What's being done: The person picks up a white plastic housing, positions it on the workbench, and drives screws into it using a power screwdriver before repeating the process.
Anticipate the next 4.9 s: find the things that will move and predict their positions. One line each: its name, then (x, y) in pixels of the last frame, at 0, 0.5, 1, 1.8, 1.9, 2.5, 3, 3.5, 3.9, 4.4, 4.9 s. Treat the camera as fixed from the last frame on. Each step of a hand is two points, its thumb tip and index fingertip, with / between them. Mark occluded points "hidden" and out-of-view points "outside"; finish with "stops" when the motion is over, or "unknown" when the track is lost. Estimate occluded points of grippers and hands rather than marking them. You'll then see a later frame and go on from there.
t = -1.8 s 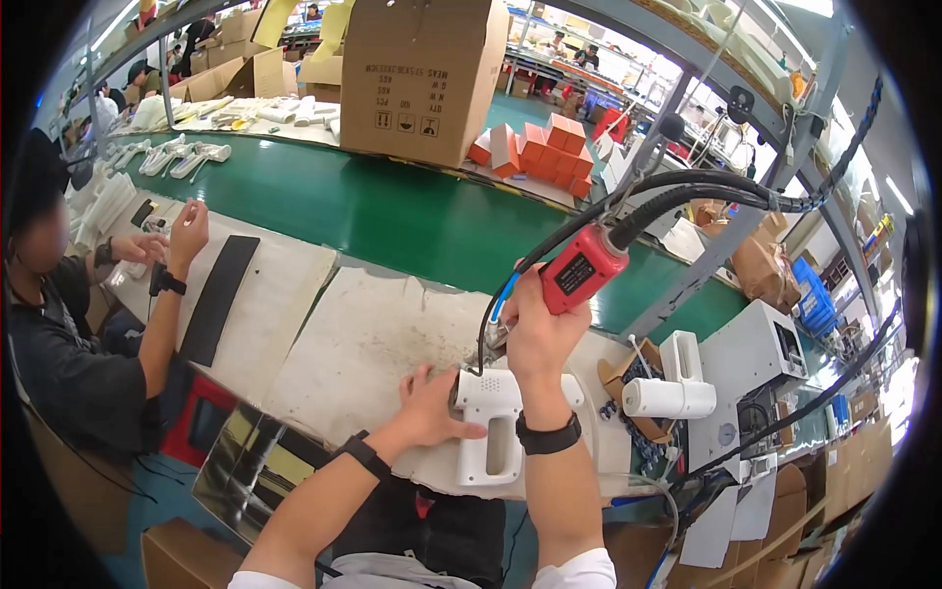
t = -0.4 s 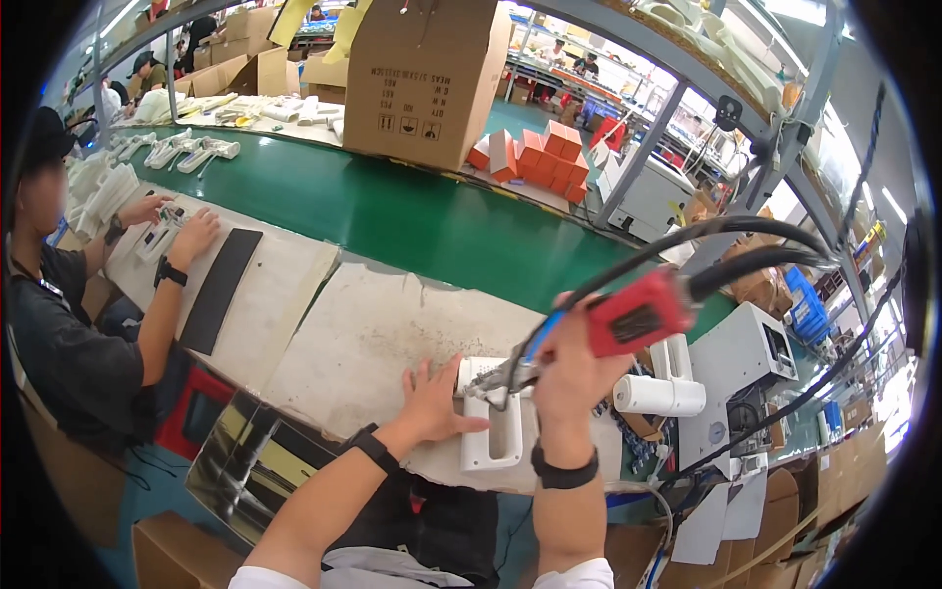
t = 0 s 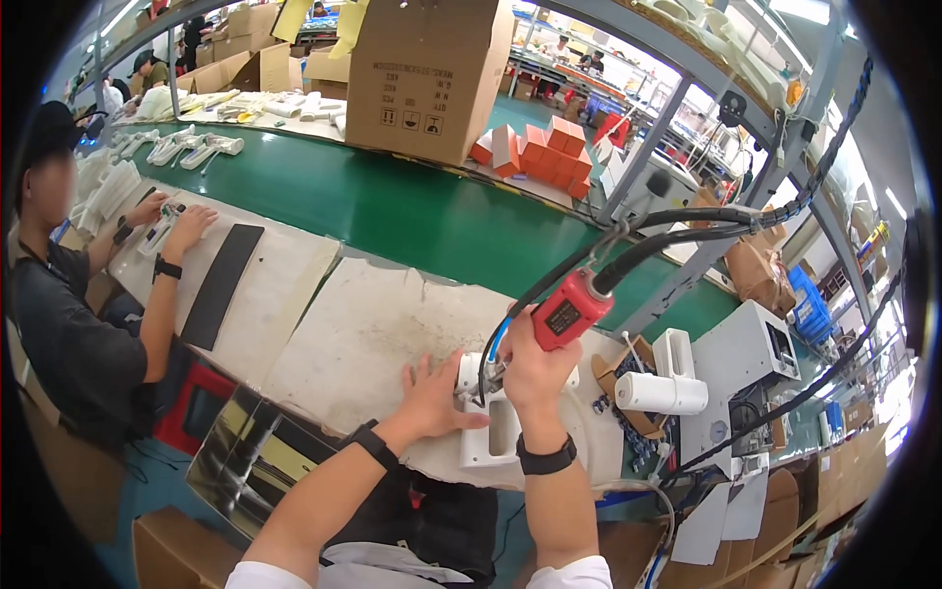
red power screwdriver: (559, 320) (623, 332) (657, 370) (632, 394) (627, 394) (602, 345) (557, 333) (643, 367) (629, 340) stops
white plastic housing: (490, 405) (493, 402) (506, 398) (491, 396) (488, 397) (493, 395) (489, 398) (494, 354) stops
left hand: (485, 423)/(456, 353) (491, 421)/(465, 351) (489, 404)/(488, 399) (483, 409)/(478, 402) (479, 410)/(474, 403) (479, 418)/(447, 358) (488, 428)/(460, 364) (477, 388)/(449, 341) (354, 469)/(353, 464) (349, 570)/(342, 570) (343, 547)/(326, 551)
right hand: (521, 313)/(520, 313) (579, 305)/(576, 305) (619, 335)/(618, 325) (617, 341)/(609, 332) (613, 342)/(607, 332) (569, 318)/(569, 318) (523, 319)/(534, 307) (641, 342)/(647, 320) (527, 518)/(519, 502) (492, 581)/(489, 577) (488, 574)/(483, 569)

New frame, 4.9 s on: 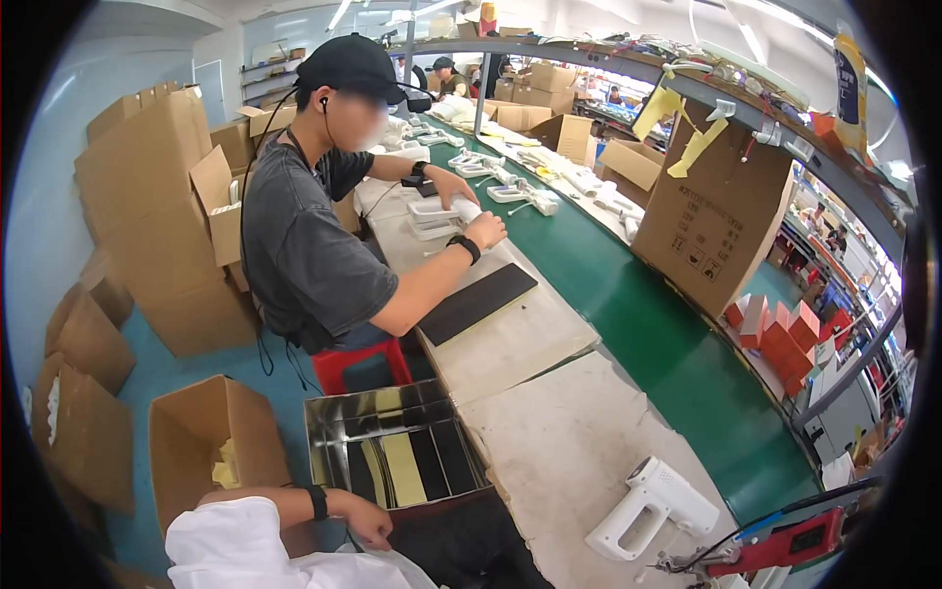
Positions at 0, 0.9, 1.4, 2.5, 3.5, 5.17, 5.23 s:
red power screwdriver: (780, 548) (780, 548) (780, 548) (771, 548) (727, 535) (683, 401) (683, 401)
white plastic housing: (449, 216) (449, 216) (449, 216) (449, 216) (449, 216) (555, 348) (556, 351)
left hand: (389, 550)/(369, 540) (433, 539)/(427, 534) (555, 534)/(564, 508) (627, 528)/(632, 475) (627, 529)/(633, 481) (539, 413)/(545, 381) (537, 411)/(543, 379)
right hand: outside outside outside (763, 514)/(761, 522) (713, 494)/(710, 503) unknown

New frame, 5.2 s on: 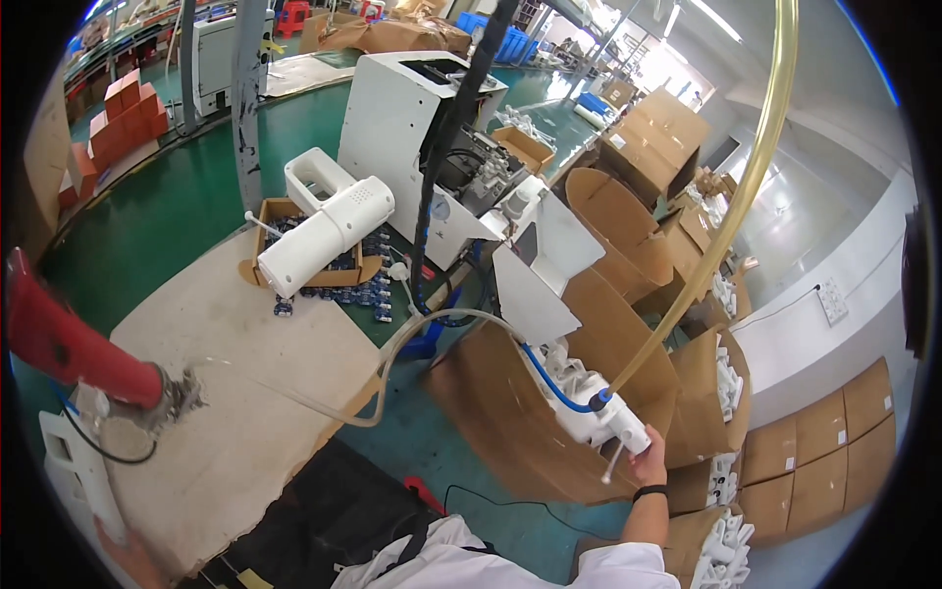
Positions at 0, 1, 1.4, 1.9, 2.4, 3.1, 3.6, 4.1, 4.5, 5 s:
red power screwdriver: (77, 345) (173, 187) (188, 233) (173, 255) (201, 252) (198, 228) (160, 230) (173, 244) (194, 262) (206, 205)
white plastic housing: (81, 471) (116, 485) (123, 494) (115, 494) (120, 493) (141, 495) (143, 493) (139, 485) (147, 475) (155, 477)
left hand: (124, 521)/(99, 513) (184, 478)/(154, 439) (201, 447)/(169, 427) (208, 450)/(171, 426) (189, 432)/(164, 415) (178, 491)/(139, 454) (218, 474)/(169, 435) (212, 456)/(161, 425) (213, 443)/(167, 415) (206, 474)/(162, 449)
right hand: (641, 426)/(623, 433) (75, 304)/(90, 219) (58, 326)/(62, 305) (66, 339)/(73, 340) (46, 356)/(49, 351) (38, 334)/(41, 325) (32, 330)/(39, 331) (45, 338)/(51, 339) (69, 371)/(74, 371) unknown

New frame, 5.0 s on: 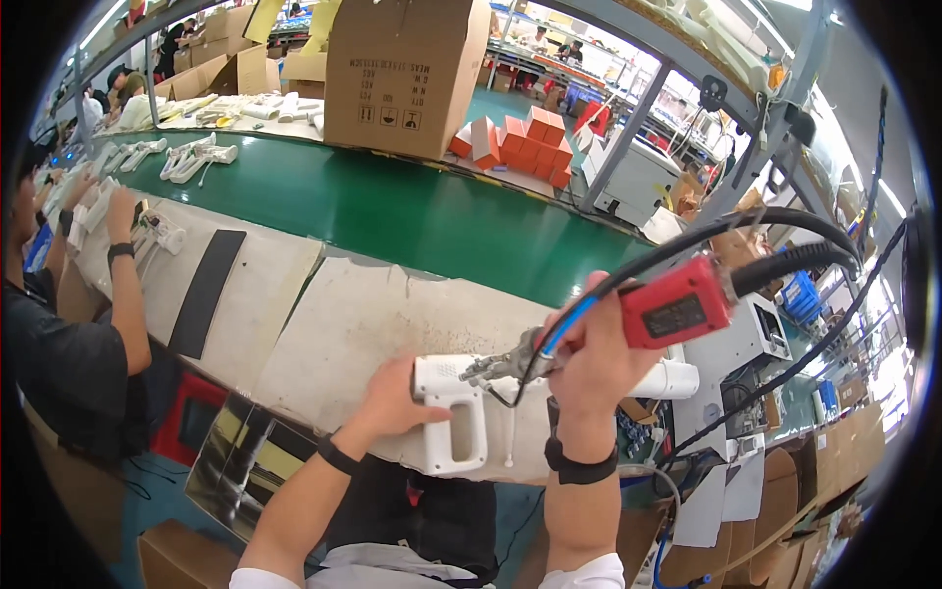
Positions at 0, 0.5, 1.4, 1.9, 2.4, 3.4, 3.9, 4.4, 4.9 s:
red power screwdriver: (643, 317) (558, 276) (563, 314) (573, 314) (627, 331) (663, 357) (588, 355) (606, 355) (584, 359)
white plastic housing: (459, 395) (480, 408) (485, 411) (477, 432) (484, 410) (490, 354) stops
left hand: (448, 420)/(422, 372) (467, 430)/(438, 374) (474, 431)/(444, 364) (463, 425)/(442, 373) (472, 423)/(440, 360) (470, 393)/(446, 334) (470, 393)/(446, 336) (475, 393)/(447, 339) (477, 387)/(449, 334)
right hand: (589, 280)/(595, 283) (514, 259)/(508, 263) (513, 301)/(513, 300) (534, 304)/(542, 288) (582, 315)/(583, 314) (622, 330)/(622, 332) (546, 344)/(554, 343) (550, 335)/(551, 331) (560, 341)/(564, 337)

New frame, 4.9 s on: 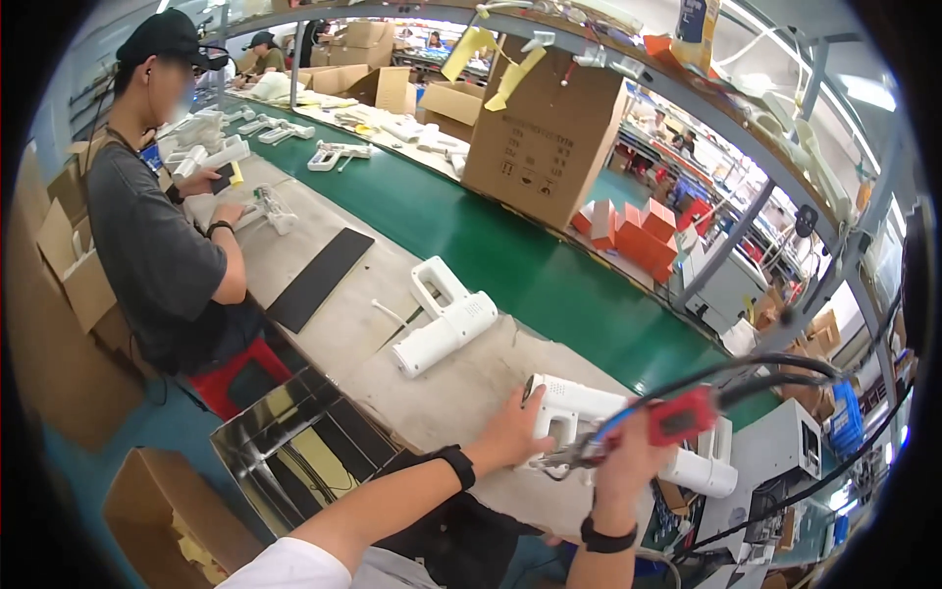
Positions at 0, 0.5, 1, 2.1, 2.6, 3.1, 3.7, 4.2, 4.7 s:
red power screwdriver: (659, 424) (697, 365) (697, 365) (697, 365) (697, 377) (677, 366) (701, 391) (641, 397) (699, 384)
white plastic housing: (568, 408) (503, 454) (553, 568) hidden hidden hidden hidden hidden hidden
white plastic housing: (446, 324) (446, 324) (446, 324) (466, 376) (495, 414) (493, 414) (493, 412) (491, 419) (539, 440)
left hand: (546, 437)/(537, 384) (450, 472)/(454, 410) (415, 404)/(407, 346) (467, 414)/(486, 379) (527, 455)/(521, 418) (525, 456)/(523, 421) (532, 444)/(526, 413) (515, 441)/(527, 389) (531, 466)/(537, 421)
right hand: (645, 405)/(648, 404) (580, 511)/(613, 493) outside/(607, 587) outside (662, 368)/(681, 357) (643, 353)/(647, 353) (663, 368)/(670, 368) (611, 381)/(619, 384) (676, 362)/(688, 357)

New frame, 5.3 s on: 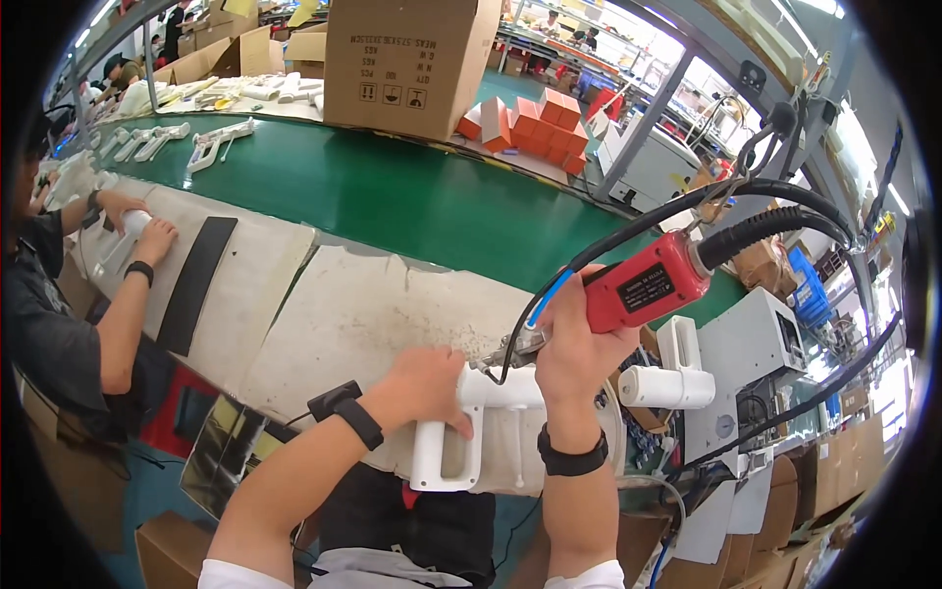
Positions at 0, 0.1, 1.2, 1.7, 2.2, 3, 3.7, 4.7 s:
red power screwdriver: (623, 294) (611, 287) (619, 340) (567, 268) (532, 272) (526, 302) (556, 314) (604, 357)
white plastic housing: (471, 401) (470, 400) (472, 390) (478, 398) (476, 399) (473, 404) (477, 398) (478, 344)
left hand: (466, 430)/(451, 370) (466, 431)/(451, 370) (463, 412)/(442, 344) (463, 423)/(436, 354) (464, 421)/(442, 365) (475, 429)/(445, 345) (477, 430)/(439, 350) (467, 385)/(437, 329)
right hand: (569, 274)/(574, 274) (557, 271)/(559, 276) (572, 318)/(582, 312) (510, 252)/(518, 254) (487, 264)/(492, 270) (472, 295)/(480, 300) (500, 310)/(509, 313) (556, 343)/(566, 341)

